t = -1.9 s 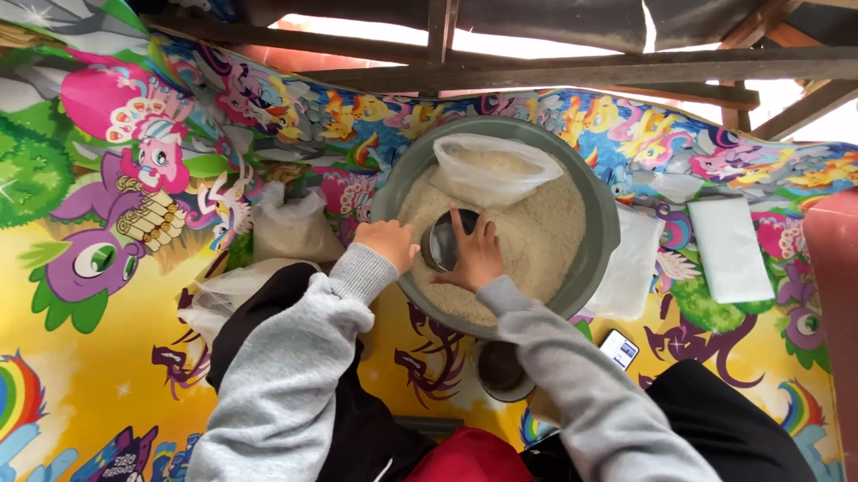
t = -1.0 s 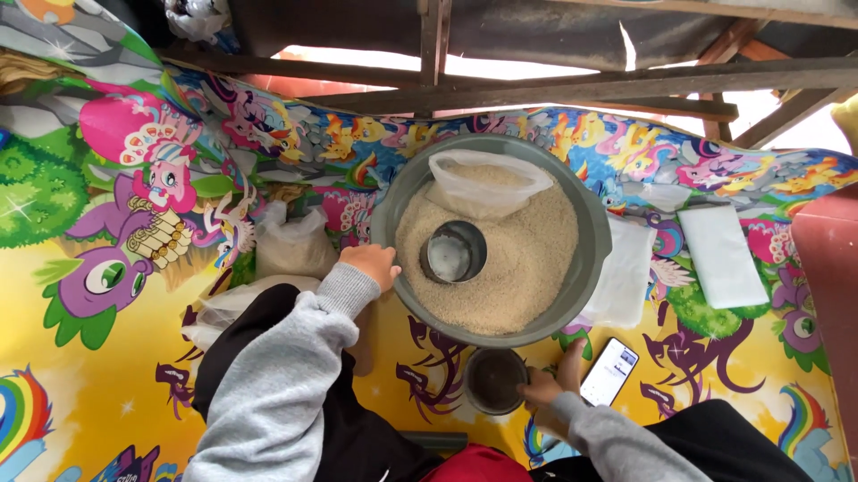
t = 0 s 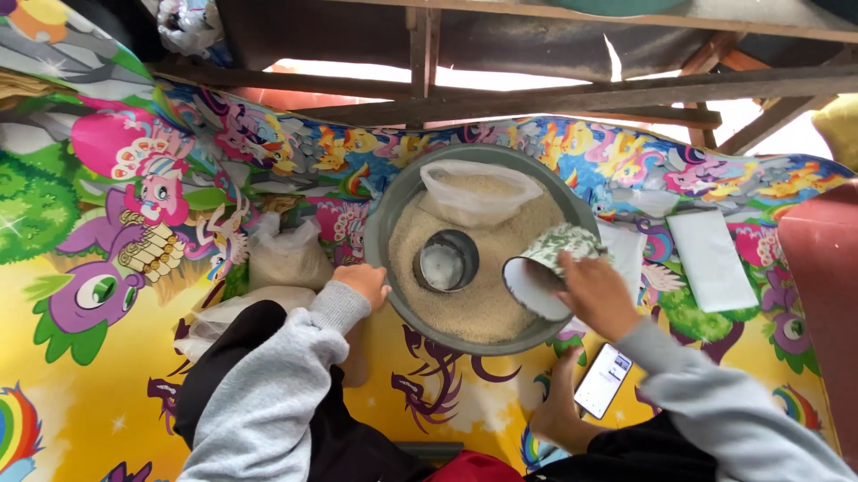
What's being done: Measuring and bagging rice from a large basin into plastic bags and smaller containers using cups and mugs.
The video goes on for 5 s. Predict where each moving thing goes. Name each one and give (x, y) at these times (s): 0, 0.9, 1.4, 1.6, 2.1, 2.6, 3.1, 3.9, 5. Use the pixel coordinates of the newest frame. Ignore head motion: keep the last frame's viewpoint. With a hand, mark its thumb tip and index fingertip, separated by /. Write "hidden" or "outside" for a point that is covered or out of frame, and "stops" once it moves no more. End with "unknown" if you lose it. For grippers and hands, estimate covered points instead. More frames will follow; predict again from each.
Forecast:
green and white marbled enamel mug: (552, 270) (524, 274) (512, 282) (517, 284) (516, 290) (546, 252) (527, 221) (498, 215) (475, 198)
metal measuring cup: (446, 261) (446, 261) (446, 261) (446, 261) (440, 280) (448, 278) (448, 274) (455, 279) (455, 279)
left hand: (386, 287)/(379, 277) (398, 292)/(389, 282) (396, 287)/(387, 280) (410, 277)/(399, 266) (416, 291)/(404, 272) (433, 295)/(417, 275) (425, 285)/(414, 270) (444, 192)/(456, 241) (448, 162)/(455, 194)
right hand: (560, 294)/(563, 254) (511, 295)/(494, 281) (501, 315)/(496, 288) (517, 310)/(516, 285) (545, 294)/(548, 271) (578, 263)/(580, 239) (563, 233)/(566, 206) (538, 228)/(541, 193) (528, 185)/(521, 191)

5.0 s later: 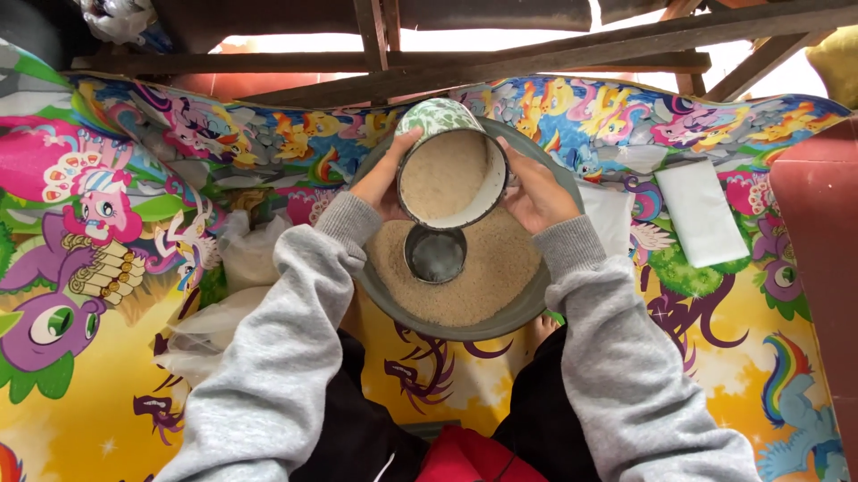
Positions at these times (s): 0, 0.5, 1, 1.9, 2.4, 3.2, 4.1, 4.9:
green and white marbled enamel mug: (448, 163) (445, 151) (439, 149) (442, 146) (444, 145) (445, 140) stops
left hand: (415, 126)/(429, 161) (423, 121)/(417, 143) (437, 128)/(409, 137) (441, 127)/(417, 127) (439, 132)/(421, 126) (439, 129)/(419, 119) (443, 130)/(422, 119) (448, 130)/(416, 115)
right hand: (506, 144)/(500, 152) (505, 147)/(494, 165) (494, 146)/(483, 165) (496, 148)/(486, 164) (497, 149)/(488, 163) (498, 149)/(488, 158) stops

